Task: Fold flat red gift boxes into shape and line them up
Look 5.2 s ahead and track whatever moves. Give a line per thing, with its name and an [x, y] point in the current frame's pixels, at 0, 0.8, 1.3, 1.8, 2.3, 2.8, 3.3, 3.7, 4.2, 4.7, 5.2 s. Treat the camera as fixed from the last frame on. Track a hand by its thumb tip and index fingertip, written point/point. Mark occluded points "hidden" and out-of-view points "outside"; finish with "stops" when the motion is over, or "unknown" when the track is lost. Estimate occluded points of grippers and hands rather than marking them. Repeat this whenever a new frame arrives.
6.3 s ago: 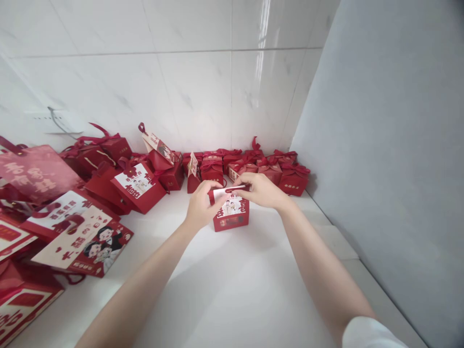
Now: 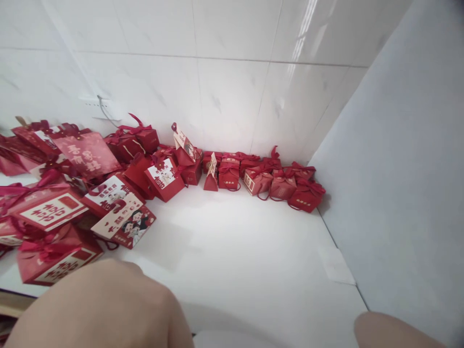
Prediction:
wedding couple gift box with gold strap: [211, 174] [210, 175] [217, 206] [238, 213] [228, 199] [230, 195] [231, 198] [235, 197] [231, 192] stops

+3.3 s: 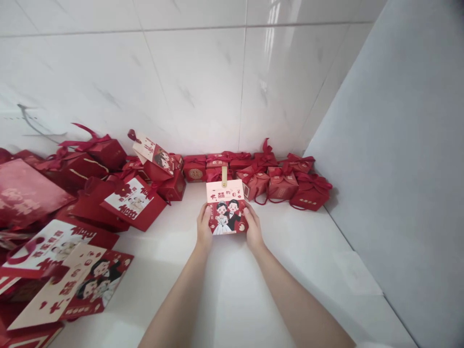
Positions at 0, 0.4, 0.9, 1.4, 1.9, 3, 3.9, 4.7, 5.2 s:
left hand: [213, 207]/[216, 203] [213, 207]/[221, 202] [209, 202]/[220, 199] [210, 203]/[222, 201] [210, 203]/[221, 199] [208, 203]/[220, 199] [212, 204]/[213, 199] [222, 216]/[227, 201] [206, 206]/[213, 197]

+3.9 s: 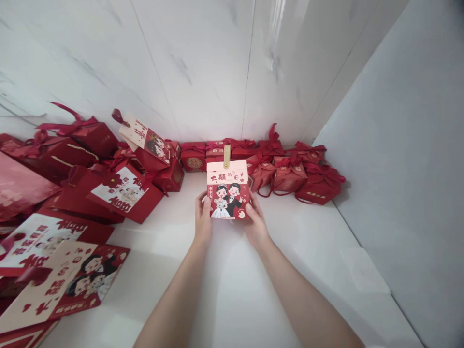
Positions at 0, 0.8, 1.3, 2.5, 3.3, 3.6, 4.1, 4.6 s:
wedding couple gift box with gold strap: [228, 191] [234, 202] [224, 192] [224, 193] [203, 193] [195, 193] [200, 195] [203, 207]
left hand: [210, 197]/[211, 191] [222, 212]/[227, 194] [204, 199]/[211, 189] [203, 198]/[216, 192] unknown
right hand: [246, 204]/[246, 189] [246, 203]/[242, 187] [247, 201]/[244, 193] [245, 209]/[239, 193] [263, 197]/[236, 198] [259, 197]/[237, 195] [255, 198]/[235, 197] [264, 201]/[246, 196]

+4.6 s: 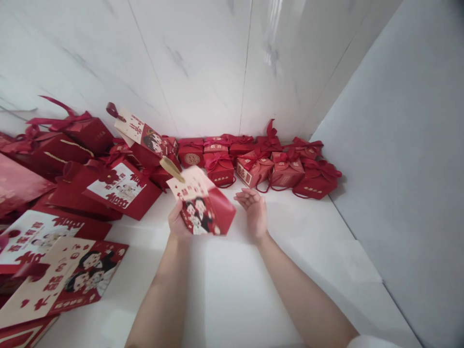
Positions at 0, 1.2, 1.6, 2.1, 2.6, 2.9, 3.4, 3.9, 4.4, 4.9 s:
wedding couple gift box with gold strap: [202, 203] [239, 218] [243, 218] [243, 219] [243, 220] [242, 220] [242, 224] stops
left hand: [184, 198]/[190, 193] [239, 224]/[236, 208] [239, 223]/[235, 208] [240, 222]/[235, 209] [241, 223]/[238, 206] [240, 222]/[238, 206] [240, 212]/[237, 208] stops
right hand: [262, 196]/[244, 191] [251, 205]/[241, 194] [273, 205]/[269, 206] [278, 211]/[275, 210] [272, 211]/[268, 206] [270, 208]/[269, 210] [249, 208]/[246, 214] [241, 211]/[248, 212] [247, 213]/[243, 212] [245, 212]/[245, 212]

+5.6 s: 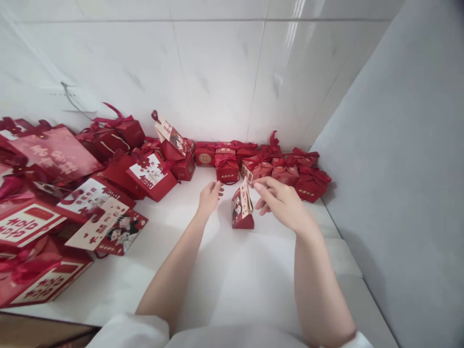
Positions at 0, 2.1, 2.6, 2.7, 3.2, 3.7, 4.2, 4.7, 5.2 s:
wedding couple gift box with gold strap: [242, 207] hidden outside outside hidden hidden hidden hidden hidden
wedding couple gift box with red strap: [111, 229] [111, 229] [111, 229] [111, 229] [137, 221] [213, 191] [224, 189] [227, 199] [226, 202]

